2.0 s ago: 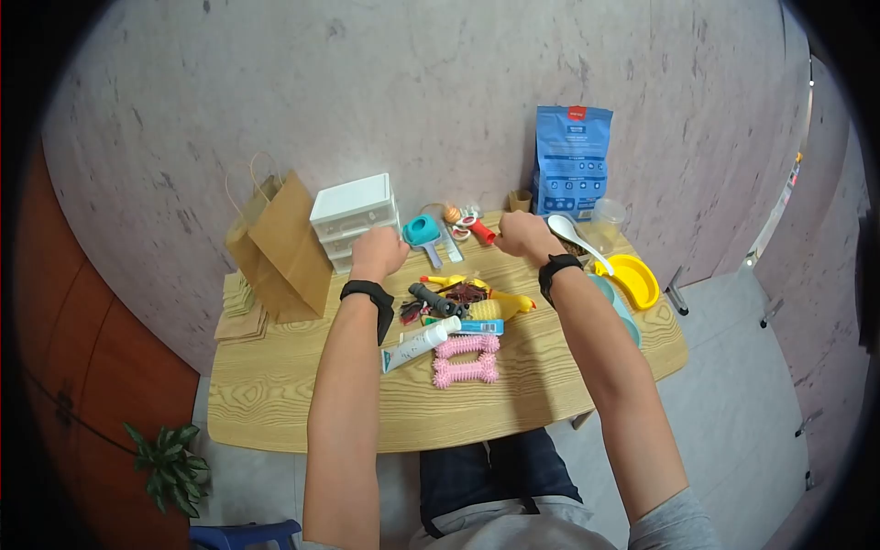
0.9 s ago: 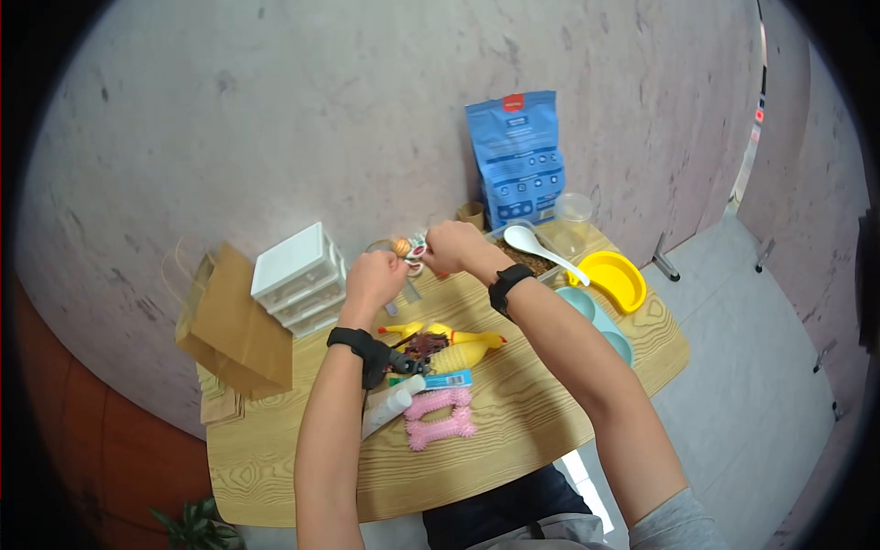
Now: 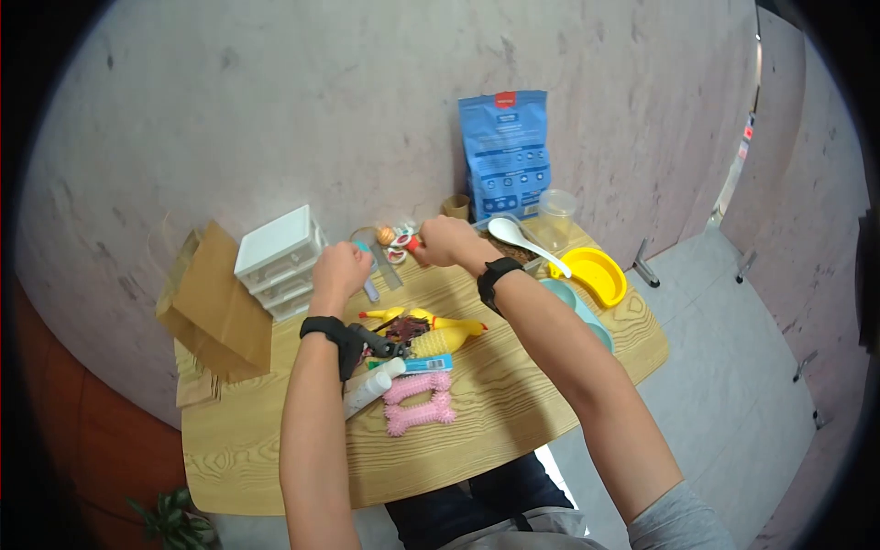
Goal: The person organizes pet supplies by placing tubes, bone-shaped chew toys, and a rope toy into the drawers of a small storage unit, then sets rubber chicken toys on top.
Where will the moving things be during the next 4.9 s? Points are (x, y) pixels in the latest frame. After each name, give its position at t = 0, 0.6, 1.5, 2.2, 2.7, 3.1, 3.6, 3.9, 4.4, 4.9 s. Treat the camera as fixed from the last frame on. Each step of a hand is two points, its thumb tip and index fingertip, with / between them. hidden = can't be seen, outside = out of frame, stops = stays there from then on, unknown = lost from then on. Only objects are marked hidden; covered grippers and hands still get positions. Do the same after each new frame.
slim blue packet with green end: (419, 364) (419, 364) (419, 364) (419, 364) (419, 364) (419, 364) (419, 364) (419, 364) (419, 364) (402, 361)
clear plastic drawer: (291, 307) (291, 307) (291, 307) (291, 307) (291, 307) (291, 307) (291, 307) (295, 303) (298, 325) (302, 323)
left hand: (362, 253)/(355, 264) (364, 251)/(360, 260) (349, 260)/(338, 269) (366, 404)/(357, 387) (369, 406)/(358, 388) (324, 367)/(319, 360) (290, 312)/(283, 311) (290, 312)/(288, 314) (281, 329)/(259, 325) (345, 360)/(332, 342)
right hand: (421, 249)/(433, 247) (414, 233)/(426, 232) (401, 244)/(416, 244) (424, 352)/(440, 341) (387, 373)/(380, 358) (390, 372)/(390, 361) (327, 304)/(345, 292) (318, 300)/(336, 283) (328, 318)/(340, 284) (396, 366)/(398, 352)

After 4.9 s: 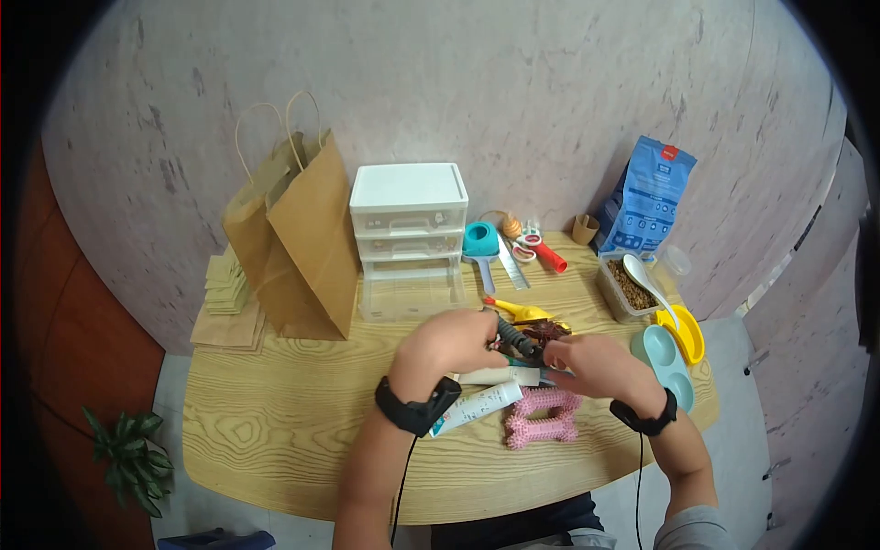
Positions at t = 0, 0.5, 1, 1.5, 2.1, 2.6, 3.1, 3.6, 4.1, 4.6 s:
white tube with teal end: (477, 407) (508, 391) (486, 361) (437, 333) (396, 273) (438, 289) (429, 278) (429, 278) hidden hidden
cream tube with white cap: (496, 375) (521, 377) (521, 379) (497, 345) (459, 300) (423, 258) (423, 258) (423, 258) hidden hidden
slim blue packet with green end: (536, 370) (554, 371) (593, 340) (488, 264) (483, 252) (472, 258) (419, 279) (411, 272) hidden hidden
clear plastic drawer: (411, 294) (411, 294) (411, 294) (411, 294) (411, 294) (411, 294) (411, 294) (416, 282) (412, 267) (414, 264)
left hand: (502, 360)/(478, 333) (482, 410)/(484, 378) (502, 394)/(503, 364) (477, 362)/(480, 332) (434, 291)/(438, 272) (427, 302)/(415, 294) (402, 299)/(389, 297) (416, 294)/(406, 302) (405, 294)/(386, 272) (390, 261)/(383, 252)
right hand: (555, 378)/(557, 362) (585, 386)/(587, 371) (626, 351)/(626, 352) (521, 259)/(520, 265) (512, 248)/(512, 254) (500, 255)/(500, 258) (447, 281)/(456, 266) (451, 288)/(457, 290) (450, 281)/(451, 268) (456, 260)/(461, 234)

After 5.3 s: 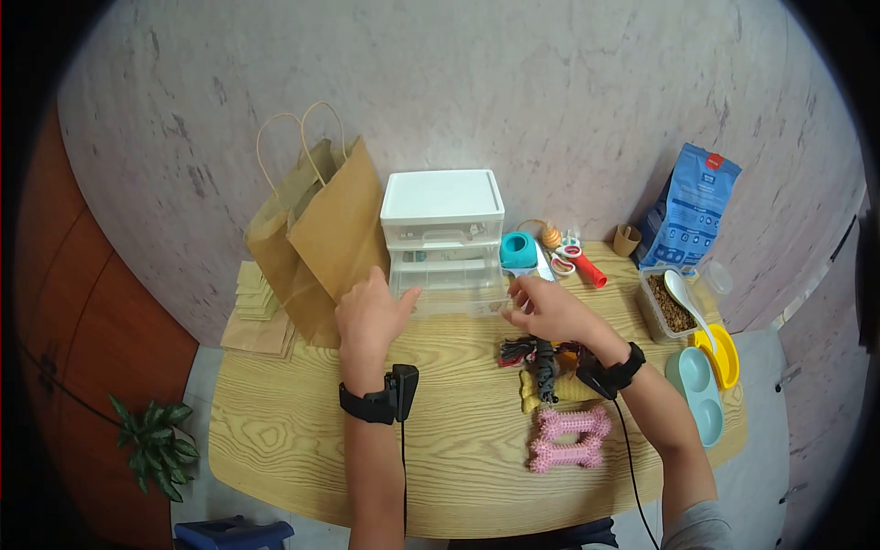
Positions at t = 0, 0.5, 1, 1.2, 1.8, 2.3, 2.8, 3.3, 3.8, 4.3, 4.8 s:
pink spiky bone toy: (572, 422) (572, 422) (572, 422) (572, 422) (558, 434) (528, 288) (432, 248) (430, 243) (434, 271) stops
pink spiky bone toy: (567, 455) (567, 455) (567, 455) (567, 455) (553, 460) (513, 319) (445, 283) (436, 295) (436, 295) (438, 294) (448, 294)
gray and red rope bundle: (543, 362) (544, 357) (546, 370) (544, 363) (541, 357) (510, 365) stops
yellow rubber chicken: (572, 332) (577, 339) (586, 341) (519, 341) stops
left hand: (414, 291)/(378, 289) (532, 352)/(532, 333) (536, 374)/(536, 358) (532, 378)/(522, 355) (535, 379)/(521, 353) (429, 316)/(411, 300) (418, 319)/(398, 306) (417, 319)/(395, 309) (417, 315)/(392, 301) (431, 309)/(406, 289) (437, 281)/(417, 276)
right hand: (507, 313)/(517, 301) (562, 349)/(562, 325) (578, 363)/(573, 332) (586, 413)/(586, 390) (569, 470)/(569, 423) (514, 338)/(530, 284) (445, 300)/(453, 243) (432, 273)/(442, 229) (454, 295)/(467, 278) (463, 292)/(470, 270) (472, 268)/(479, 248)

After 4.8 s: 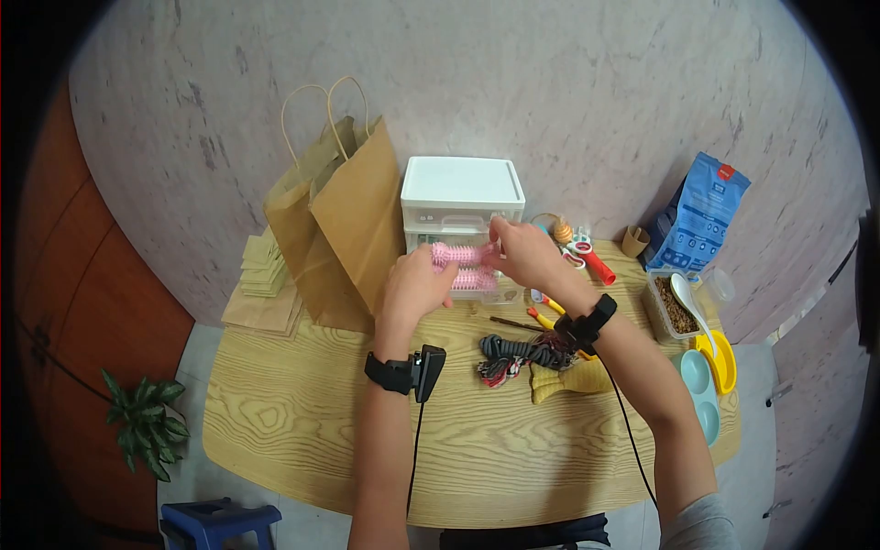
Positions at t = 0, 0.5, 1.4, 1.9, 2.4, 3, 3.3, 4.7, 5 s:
pink spiky bone toy: (463, 254) (465, 253) (463, 247) (463, 215) stops
pink spiky bone toy: (466, 279) (466, 279) (466, 275) (466, 246) stops
gray and red rope bundle: (523, 353) (523, 353) (523, 353) (523, 353) (523, 353) (523, 353) (523, 353) (568, 379) (608, 327)
thin brown stick: (513, 322) (513, 322) (513, 322) (513, 322) (513, 322) (513, 322) (513, 322) (529, 352) (577, 312)
clear plastic drawer: (466, 283) (466, 283) (465, 279) (463, 263) (463, 246) stops
clear plastic drawer: (462, 219) (462, 219) (462, 219) (462, 219) (462, 218) (464, 238) (468, 254) stops
left hand: (456, 265)/(434, 259) (440, 264)/(418, 261) (450, 269)/(434, 276) (453, 277)/(440, 285) (433, 255)/(421, 241) (422, 238)/(398, 217) (427, 248)/(380, 236) (505, 358)/(505, 351) (560, 341)/(553, 327)
right hand: (491, 255)/(499, 236) (493, 259)/(502, 248) (487, 283)/(501, 263) (500, 285)/(516, 280) (513, 254)/(522, 237) (518, 252)/(532, 243) (533, 278)/(546, 270) (576, 409)/(574, 379) (590, 341)/(591, 328)

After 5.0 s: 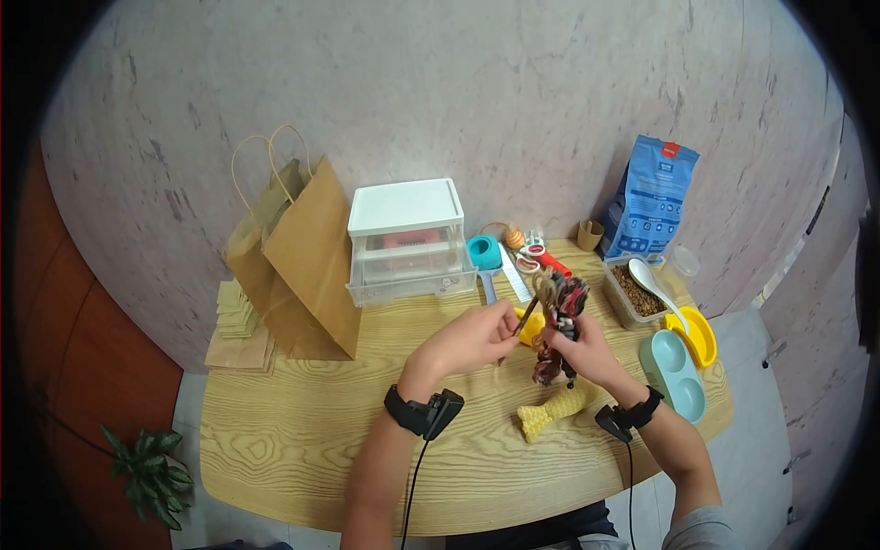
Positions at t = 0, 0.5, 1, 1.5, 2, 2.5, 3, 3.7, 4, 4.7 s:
gray and red rope bundle: (561, 323) (541, 305) (401, 211) (399, 267) (397, 262) (404, 241) stops
thin brown stick: (527, 313) (521, 285) hidden hidden hidden hidden hidden hidden hidden hidden
yellow rubber chicken: (532, 327) (532, 327) (532, 327) (532, 327) (532, 327) (532, 327) (532, 327) (554, 332) (561, 332) (566, 306)
pale yellow plush fish toy: (561, 406) (561, 406) (561, 406) (561, 406) (561, 406) (561, 406) (561, 406) (601, 385) (592, 388) (428, 164)
clear plastic drawer: (413, 275) (413, 275) (413, 275) (413, 275) (413, 274) (408, 256) (409, 242) stops
left hand: (512, 343)/(504, 331) (515, 318)/(508, 306) (390, 278)/(376, 271) (371, 289)/(358, 283) (371, 289)/(361, 286) (376, 279)/(365, 265) (392, 288)/(383, 268) (581, 414)/(593, 375) (546, 398)/(565, 368) (400, 193)/(399, 159)
right hand: (542, 339)/(544, 326) (516, 303)/(517, 291) (398, 235)/(406, 215) (414, 272)/(410, 255) (411, 254)/(411, 242) (426, 266)/(431, 256) (454, 278)/(449, 259) (554, 356)/(540, 312) (556, 356)/(541, 313) (557, 339)/(524, 297)

